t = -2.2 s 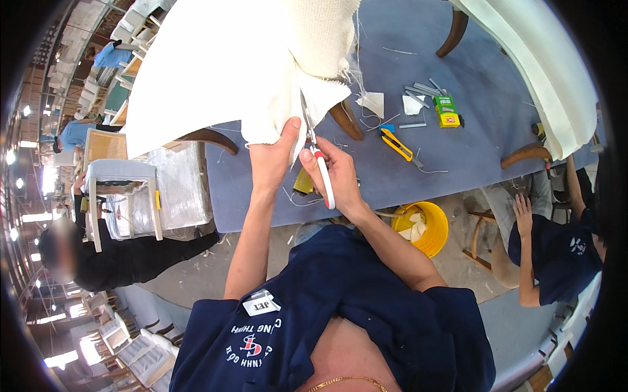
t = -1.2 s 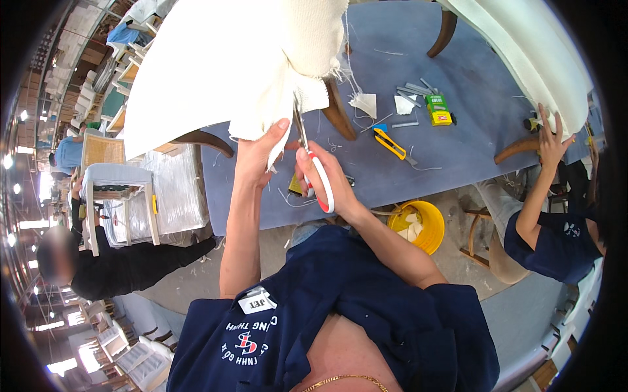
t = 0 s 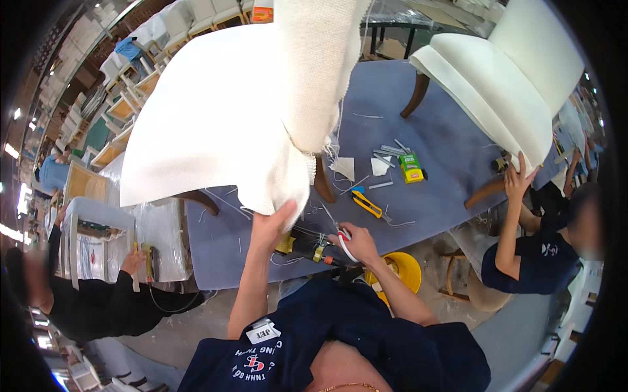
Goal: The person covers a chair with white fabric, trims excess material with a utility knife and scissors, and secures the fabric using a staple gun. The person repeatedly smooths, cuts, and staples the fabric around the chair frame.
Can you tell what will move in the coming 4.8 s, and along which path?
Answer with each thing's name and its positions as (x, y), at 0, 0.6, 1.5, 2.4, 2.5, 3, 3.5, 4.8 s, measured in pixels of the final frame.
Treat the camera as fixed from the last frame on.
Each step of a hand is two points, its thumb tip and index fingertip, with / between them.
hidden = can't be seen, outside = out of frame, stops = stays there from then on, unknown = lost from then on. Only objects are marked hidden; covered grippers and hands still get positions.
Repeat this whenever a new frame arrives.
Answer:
red and white scissors: (341, 231) (350, 233) (353, 226) (342, 183) (340, 184) (342, 179) (347, 178) (356, 187)
white chair seat fabric: (216, 118) (220, 121) (221, 117) (205, 118) (209, 112) (208, 107) (207, 103) (203, 101)
left hand: (292, 202)/(281, 180) (298, 181)/(297, 164) (314, 203)/(309, 178) (257, 162)/(264, 158) (254, 161)/(261, 159) (276, 154)/(252, 153) (251, 147)/(239, 139) (255, 146)/(246, 133)
right hand: (333, 236)/(341, 226) (348, 242)/(354, 225) (343, 230)/(348, 215) (329, 191)/(335, 191) (329, 189)/(331, 193) (328, 193)/(337, 177) (335, 189)/(347, 175) (351, 211)/(361, 182)

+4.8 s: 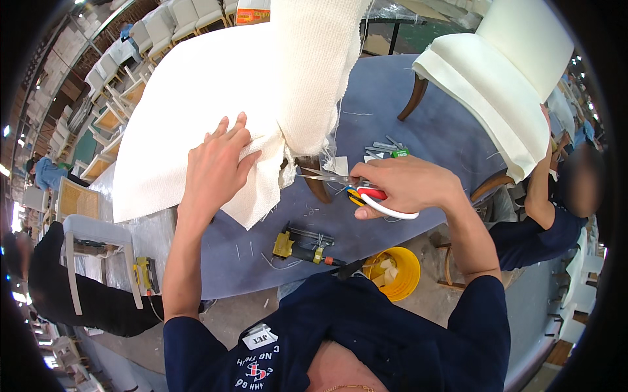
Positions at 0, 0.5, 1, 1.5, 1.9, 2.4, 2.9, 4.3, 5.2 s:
red and white scissors: (359, 189) (339, 183) (309, 209) (357, 218) (348, 219) (342, 227) stops
white chair seat fabric: (196, 108) (195, 110) (190, 121) (189, 121) (219, 118) (217, 150) (199, 171) (211, 183) (222, 196)
left hand: (253, 152)/(242, 139) (255, 153)/(241, 145) (257, 154)/(244, 147) (258, 156)/(249, 146) (242, 174)/(227, 164) (151, 160)/(152, 146) (177, 197)/(164, 186) (277, 221)/(280, 197) (267, 193)/(273, 170)
right hand: (357, 214)/(363, 184) (355, 187)/(371, 165) (346, 187)/(352, 184) (374, 216)/(371, 193) (348, 229)/(346, 218) (321, 166)/(309, 161) (296, 195)/(283, 184) (275, 199)/(294, 200) (274, 193)/(291, 192)

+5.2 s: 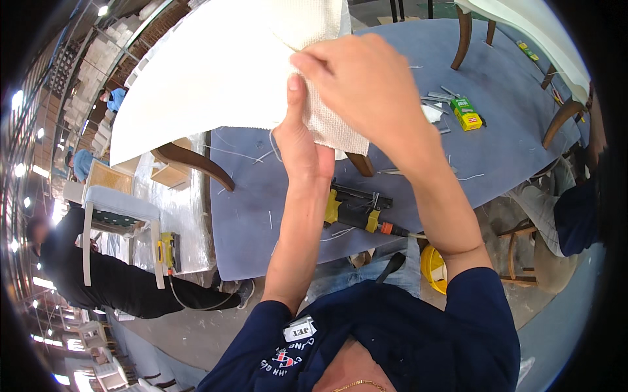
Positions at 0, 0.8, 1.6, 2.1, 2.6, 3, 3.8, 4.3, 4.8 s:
white chair seat fabric: (226, 83) (225, 69) (190, 71) (214, 67) (223, 74) (224, 82) (245, 91) (192, 81) (221, 70)
left hand: (290, 80)/(302, 66) (328, 131)/(347, 114) (259, 23)/(241, 13) outside outside (252, 9)/(241, 1) (299, 28)/(280, 12) (263, 19)/(244, 12) (174, 4)/(170, 4)
right hand: (297, 65)/(325, 76) (306, 88)/(334, 104) (334, 96)/(356, 105) (336, 97)/(359, 104) (336, 102)/(358, 110) (337, 98)/(359, 105) (343, 111)/(369, 122) (345, 105)/(361, 117) (347, 102)/(362, 115)

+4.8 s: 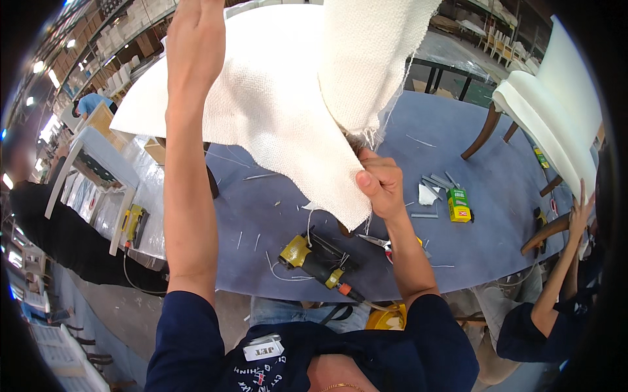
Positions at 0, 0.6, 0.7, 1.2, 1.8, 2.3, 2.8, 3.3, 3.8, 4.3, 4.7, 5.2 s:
yellow and black staple gun: (313, 263) (313, 263) (313, 263) (313, 263) (336, 261) (385, 215) (376, 217) (370, 217) (374, 220) (382, 230) (383, 220) (371, 211)
white chair seat fabric: (255, 93) (247, 89) (251, 87) (249, 91) (251, 92) (259, 92) (259, 84) (259, 90) (247, 96) (263, 84) (270, 88) (267, 80)
left hand: (242, 5)/outside (333, 140)/(341, 136) (343, 143)/(348, 139) (363, 137)/(362, 135) (390, 147)/(392, 142) (388, 141)/(399, 139) (394, 139)/(408, 140) (403, 141)/(416, 157) (411, 151)/(420, 169) (401, 154)/(412, 142) (400, 145)/(412, 146) (397, 164)/(401, 154)
right hand: (356, 175)/(364, 188) (365, 171)/(367, 191) (367, 170)/(369, 189) (376, 163)/(356, 177) (328, 269)/(350, 243) (364, 209)/(394, 173) (366, 206)/(372, 187) (366, 202)/(378, 178) (375, 190)/(384, 188) (377, 208)/(394, 184) (375, 196)/(387, 178) (361, 189)/(374, 178)

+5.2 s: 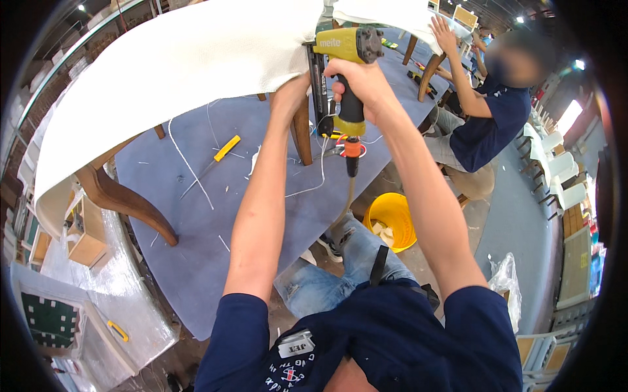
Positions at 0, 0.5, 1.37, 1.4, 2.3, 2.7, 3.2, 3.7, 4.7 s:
yellow and black staple gun: (344, 73) (327, 188) (310, 205) stops
long yellow-handled screwdriver: (216, 159) (216, 159) (216, 159) (216, 159) (224, 155) (227, 166) (339, 198) (348, 193) (366, 139)
white chair seat fabric: (186, 59) (165, 59) (183, 85) (184, 80) (183, 71) (179, 80) (161, 59) (169, 81) (256, 28)
left hand: (316, 70)/(311, 68) (298, 51)/(257, 20) (63, 100)/(57, 114) (61, 103)/(54, 118) (42, 103)/(36, 107) (26, 229)/(24, 210) unknown
right hand: (326, 70)/(325, 64) (319, 197)/(301, 175) (277, 113)/(281, 103) (276, 113)/(280, 103) (227, 159)/(219, 148) (239, 168)/(234, 160) (353, 202)/(345, 215) (353, 205)/(350, 214) (345, 150)/(344, 155)

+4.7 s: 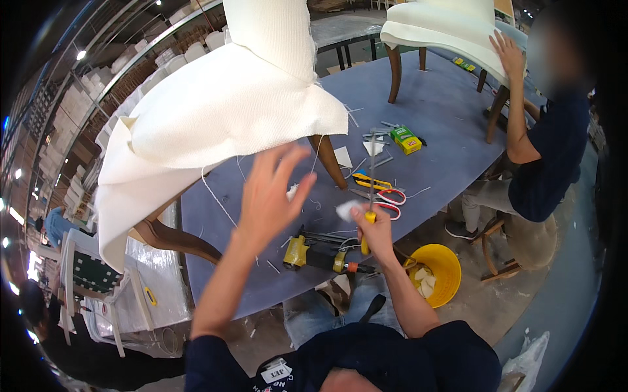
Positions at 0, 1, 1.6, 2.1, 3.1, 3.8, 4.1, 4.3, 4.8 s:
long yellow-handled screwdriver: (371, 206) (336, 141) (319, 167) (286, 181) (266, 193) (361, 180) (374, 98) (332, 75) (357, 56)
white chair seat fabric: (216, 113) (191, 124) (197, 121) (216, 109) (215, 117) stops
left hand: (309, 176)/(304, 145) (280, 76)/(261, 68) (281, 82)/(267, 77) (277, 84)/(260, 44) (282, 106)/(243, 54) (282, 96)/(246, 48) (216, 68)/(192, 57) (218, 61)/(198, 41) (216, 62)/(216, 58)
right hand: (353, 211)/(355, 214) (325, 157)/(322, 160) (315, 171)/(311, 188) (287, 155)/(277, 180) (271, 161)/(264, 188) (367, 172)/(354, 179) (399, 101)/(398, 90) (326, 69)/(329, 62) (314, 55)/(320, 38)

